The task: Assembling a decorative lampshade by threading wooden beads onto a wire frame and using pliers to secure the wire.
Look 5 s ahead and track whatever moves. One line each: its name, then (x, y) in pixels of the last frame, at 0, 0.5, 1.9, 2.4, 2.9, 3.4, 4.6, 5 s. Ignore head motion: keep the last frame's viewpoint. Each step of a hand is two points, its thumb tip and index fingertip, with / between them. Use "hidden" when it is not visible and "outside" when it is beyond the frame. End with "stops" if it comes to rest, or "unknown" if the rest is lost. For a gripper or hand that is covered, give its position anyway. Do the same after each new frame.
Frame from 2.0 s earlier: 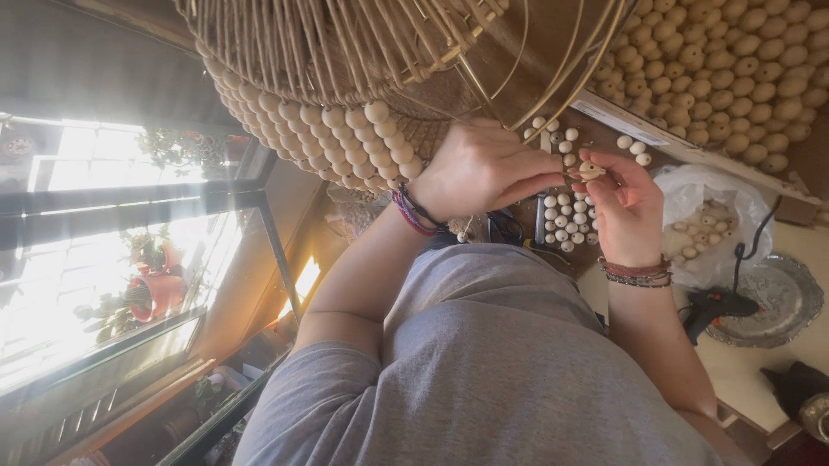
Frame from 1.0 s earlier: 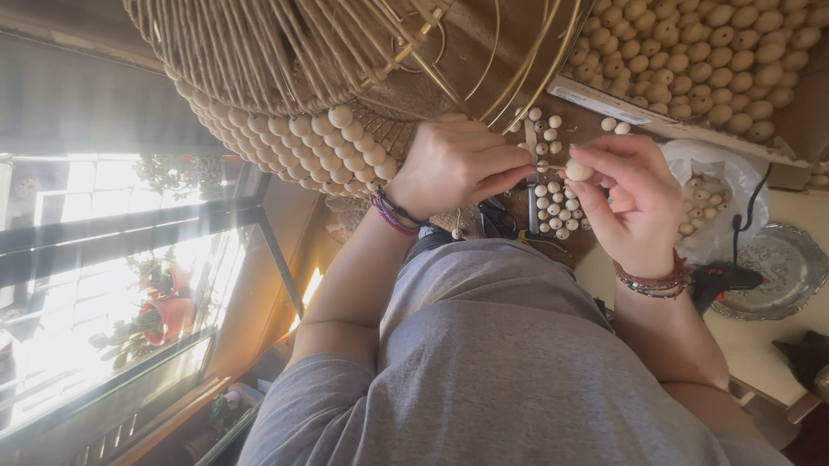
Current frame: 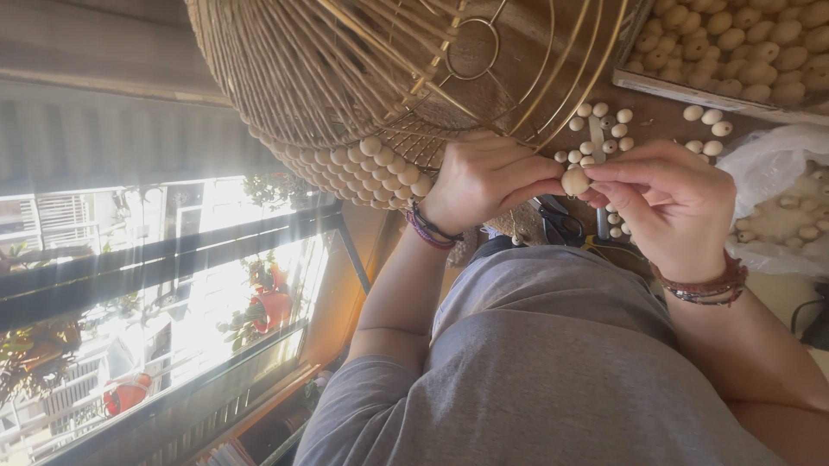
thin beading cord: (560, 181) (566, 174) (574, 186) (573, 178) (564, 170) (565, 171) (561, 175) (578, 172)
round wooden bead: hidden hidden hidden (810, 193) (626, 163) (611, 165) hidden (561, 176)
left hand: (566, 189)/(557, 173) (562, 178)/(560, 170) (566, 175)/(572, 167) (563, 179)/(563, 171) (551, 170)/(546, 175) (552, 170)/(546, 172) (561, 187)/(557, 176) (569, 180)/(579, 161)
right hand: (591, 184)/(596, 168) (568, 172)/(581, 172) (796, 183)/(803, 149) (800, 199)/(808, 183) (636, 169)/(610, 153) (616, 168)/(597, 155) (569, 165)/(573, 164) (591, 161)/(591, 161)

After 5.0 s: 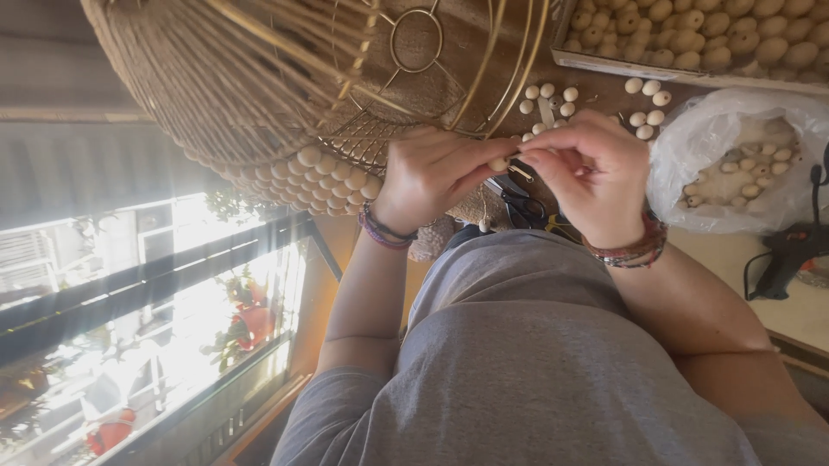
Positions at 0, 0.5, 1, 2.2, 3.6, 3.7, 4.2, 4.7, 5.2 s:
thin beading cord: (514, 158) (519, 152) (516, 166) (517, 141) (514, 151) (515, 153) stops
left hand: (506, 167)/(512, 147) (498, 153)/(522, 143) (501, 150)/(497, 145) (504, 134)/(504, 127) (496, 163)/(503, 148) (499, 162)/(505, 147) (496, 162)/(501, 148) (498, 165)/(501, 155) (499, 165)/(499, 156)
right hand: (526, 146)/(526, 146) (497, 155)/(500, 148) (586, 145)/(588, 143) (543, 123)/(534, 138) (555, 165)/(555, 142) (570, 155)/(556, 137) (568, 156)/(558, 142) (561, 153)/(555, 136) (567, 153)/(551, 139)

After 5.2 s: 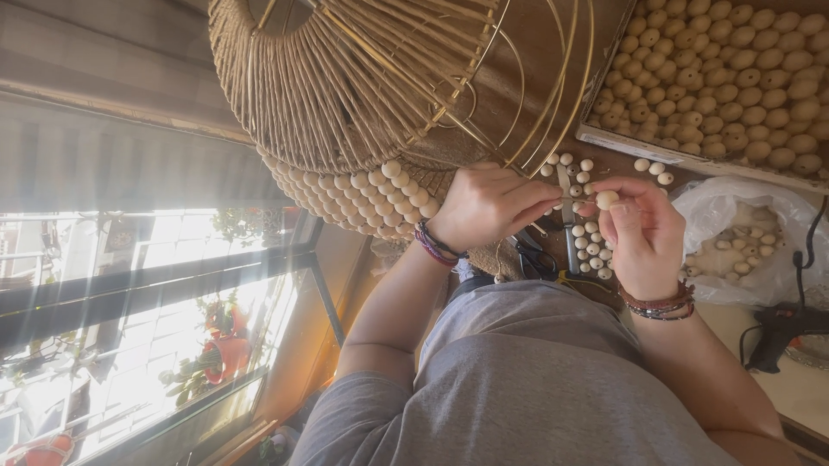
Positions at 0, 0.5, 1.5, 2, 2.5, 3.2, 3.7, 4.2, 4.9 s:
round wooden bead: (607, 199) (607, 203) (621, 199) (614, 193) (585, 197) hidden hidden hidden hidden
right hand: (616, 200)/(598, 188) (615, 203)/(600, 190) (610, 204)/(620, 184) (620, 196)/(624, 181) (588, 204)/(590, 185) (578, 193)/(581, 185) (605, 228)/(603, 218) (591, 221)/(590, 204) (607, 206)/(609, 186)

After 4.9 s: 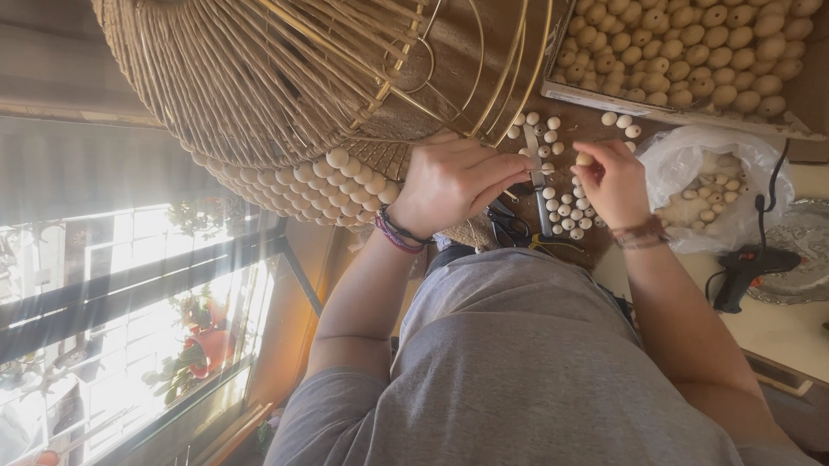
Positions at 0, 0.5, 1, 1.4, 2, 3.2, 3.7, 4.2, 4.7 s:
thin beading cord: (535, 171) (532, 171) (534, 170) (536, 167) (532, 178) (532, 172) (510, 177) (531, 179) (527, 177)
round wooden bead: (584, 159) (585, 166) (585, 172) (585, 178) (583, 182) hidden (579, 192) (575, 168) (574, 154)
round wooden bead: hidden hidden hidden (587, 160) (579, 159) (555, 162) (526, 182) hidden hidden
left hand: (527, 174)/(528, 167) (524, 172)/(527, 166) (524, 174)/(527, 168) (525, 172)/(528, 166) (526, 179)/(518, 180) (522, 176)/(512, 181) (526, 186)/(529, 155) (526, 183)/(521, 178) (523, 179)/(509, 184)
right hand: (575, 165)/(576, 144) (546, 202)/(545, 185) (552, 198)/(548, 187) (591, 165)/(580, 149) (607, 140)/(562, 150) (561, 160)/(568, 152) (522, 184)/(531, 166) (596, 148)/(557, 150) (599, 140)/(594, 109)

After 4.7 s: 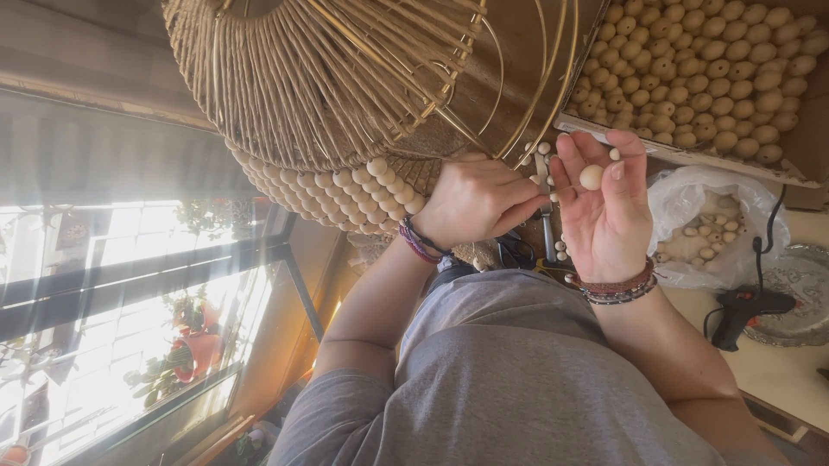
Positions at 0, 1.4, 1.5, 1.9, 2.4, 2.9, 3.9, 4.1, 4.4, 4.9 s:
round wooden bead: hidden hidden hidden hidden hidden hidden (631, 197) (640, 197) (603, 192) (593, 194)
right hand: (616, 167)/(612, 138) (646, 167)/(633, 174) (617, 211)/(613, 215) (620, 216)/(626, 192) (589, 275)/(583, 260) (631, 209)/(639, 182) (625, 202)/(636, 184) (639, 203)/(648, 188) (608, 204)/(604, 176) (592, 207)/(596, 182)

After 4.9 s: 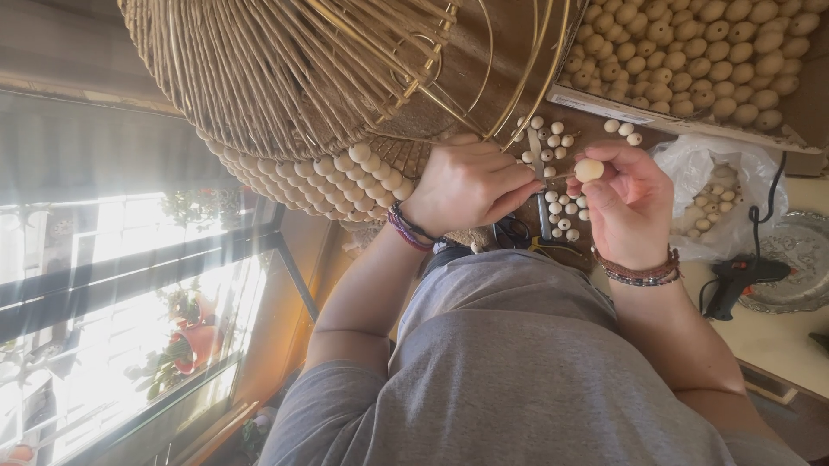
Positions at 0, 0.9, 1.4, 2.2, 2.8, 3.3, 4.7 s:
thin beading cord: (551, 180) (554, 191) (570, 186) (570, 185) (572, 186) (572, 185) (563, 181)
left hand: (537, 180)/(523, 186) (544, 188)/(546, 184) (552, 182)/(554, 176) (551, 183)/(553, 177) (562, 183)/(556, 178) (562, 184)/(559, 176) (544, 181)/(539, 179)
right hand: (588, 184)/(592, 157) (570, 193)/(568, 180) (729, 206)/(735, 197) (695, 172)/(717, 160) (715, 173)/(707, 153) (706, 182)/(709, 168) (613, 172)/(566, 167)

